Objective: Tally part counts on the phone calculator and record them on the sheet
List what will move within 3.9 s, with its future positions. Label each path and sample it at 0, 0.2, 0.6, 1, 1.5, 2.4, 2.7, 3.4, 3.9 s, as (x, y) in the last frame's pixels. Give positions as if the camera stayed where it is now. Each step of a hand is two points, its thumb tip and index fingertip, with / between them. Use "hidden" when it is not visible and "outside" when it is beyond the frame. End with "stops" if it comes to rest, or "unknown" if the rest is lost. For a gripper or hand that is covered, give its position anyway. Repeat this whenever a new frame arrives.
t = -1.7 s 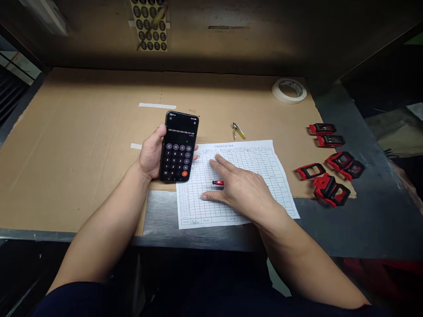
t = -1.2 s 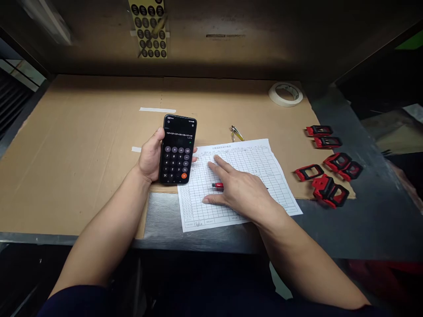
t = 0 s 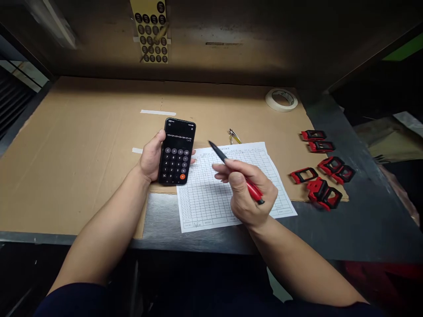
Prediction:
red and black pen: (238, 174) (234, 169) (227, 165) (224, 161) (226, 160) (221, 157) (221, 156) (231, 154) (232, 160)
right hand: (230, 171)/(224, 160) (216, 182)/(217, 167) (209, 186)/(214, 155) (203, 180)/(212, 174) (203, 182)/(212, 167) (208, 174)/(208, 169) (210, 171)/(208, 170) (223, 159)/(225, 148) (230, 151)/(223, 138)

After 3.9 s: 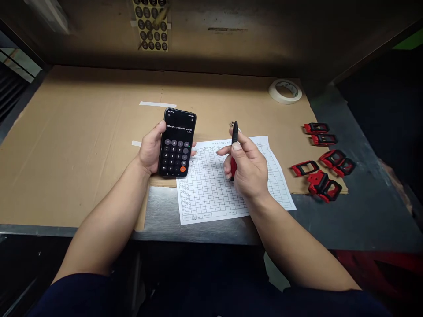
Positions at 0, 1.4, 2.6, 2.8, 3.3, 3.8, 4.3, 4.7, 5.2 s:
red and black pen: (234, 152) (224, 148) (218, 142) (220, 139) (222, 135) (221, 136) (221, 136) (216, 143) (189, 187)
left hand: (167, 119)/(190, 131) (164, 117)/(190, 131) (164, 117)/(190, 132) (167, 118)/(190, 134) (172, 123)/(195, 138) (171, 123)/(194, 136) (171, 124)/(194, 137) (167, 119)/(193, 133) (166, 117)/(192, 133)
right hand: (232, 143)/(225, 131) (224, 152)/(212, 150) (202, 154)/(202, 140) (194, 152)/(205, 130) (192, 150)/(209, 127) (191, 149)/(207, 128) (192, 148)/(207, 129) (207, 155)/(197, 136) (193, 187)/(187, 189)

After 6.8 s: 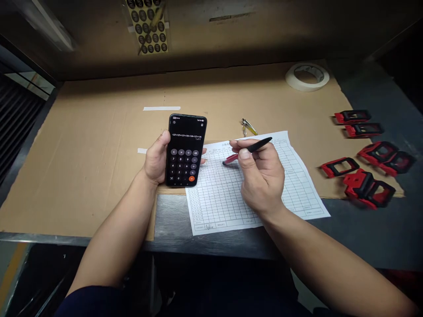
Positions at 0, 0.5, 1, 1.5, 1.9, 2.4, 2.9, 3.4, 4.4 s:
red and black pen: (247, 151) (239, 150) (236, 151) (232, 153) (232, 153) (234, 154) (226, 158) (234, 161) (278, 186)
left hand: (168, 125)/(199, 136) (156, 120)/(194, 131) (154, 119)/(192, 128) (152, 119)/(193, 127) (154, 119)/(193, 128) (155, 120)/(192, 127) (155, 120)/(191, 128) (163, 124)/(194, 135) (162, 123)/(194, 134)
right hand: (241, 150)/(236, 144) (233, 149)/(239, 127) (231, 153)/(223, 151) (229, 158)/(217, 157) (229, 159)/(216, 160) (230, 158)/(218, 157) (226, 161)/(213, 163) (234, 163)/(225, 148) (249, 160)/(234, 164)

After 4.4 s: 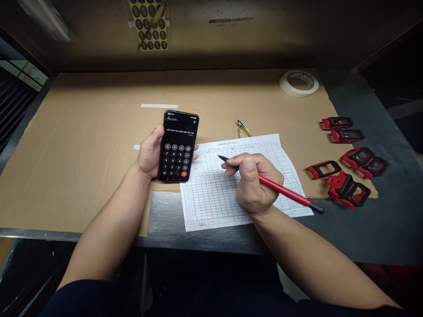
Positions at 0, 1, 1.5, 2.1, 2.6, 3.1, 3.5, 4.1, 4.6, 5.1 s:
red and black pen: (268, 183) (252, 169) (234, 181) (230, 186) (229, 186) (231, 187) (231, 185) (250, 186) (193, 222) (211, 167)
right hand: (243, 158)/(229, 162) (218, 159)/(225, 157) (206, 176)/(211, 178) (205, 177)/(208, 182) (205, 177)/(208, 183) (206, 178)/(209, 184) (207, 177)/(210, 182) (220, 172)/(220, 173) (204, 238)/(182, 234) (206, 184)/(212, 151)

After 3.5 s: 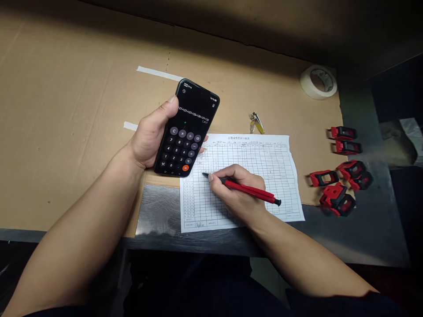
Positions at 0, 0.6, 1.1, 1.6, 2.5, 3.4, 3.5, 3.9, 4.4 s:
red and black pen: (242, 188) (270, 194) (198, 232) (219, 163) (254, 186) (257, 193) (255, 191) (246, 194) (247, 188)
left hand: (167, 92)/(207, 113) (170, 93)/(204, 115) (165, 90)/(201, 117) (168, 93)/(202, 115) (174, 94)/(204, 123) stops
right hand: (213, 174)/(215, 180) (232, 171)/(233, 173) (210, 253)/(185, 249) (210, 182)/(225, 145) (240, 188)/(240, 188) (235, 177)/(245, 178) (235, 176)/(245, 176) (225, 179)/(237, 184) (233, 179)/(242, 176)

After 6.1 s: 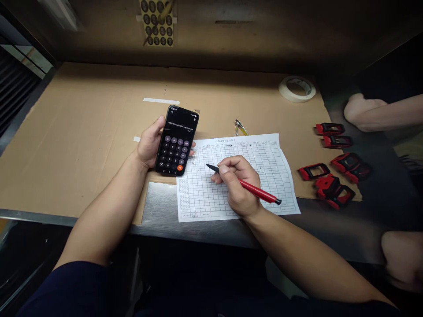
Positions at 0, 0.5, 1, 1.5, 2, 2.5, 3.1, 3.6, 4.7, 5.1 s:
black smartphone: (177, 141) (172, 139) (167, 135) (173, 139) (175, 140) (176, 139) (176, 139) (176, 137) (179, 140) (181, 138)
red and black pen: (243, 184) (238, 174) (215, 180) (206, 177) (205, 176) (205, 175) (214, 188) (233, 185) (203, 185) (196, 189)
left hand: (163, 113)/(191, 132) (152, 108)/(186, 129) (143, 106)/(180, 126) (153, 109)/(187, 131) (157, 111)/(189, 131) (158, 110)/(190, 130) (160, 110)/(191, 131) (160, 111)/(192, 129) (162, 111)/(193, 129) (164, 112)/(194, 124)
right hand: (219, 165)/(218, 169) (213, 162)/(214, 163) (194, 185)/(199, 166) (189, 196)/(199, 161) (187, 194)/(199, 159) (187, 192)/(197, 158) (197, 181)/(200, 181) (219, 172)/(206, 161) (190, 168)/(189, 161) (185, 174)/(182, 165)

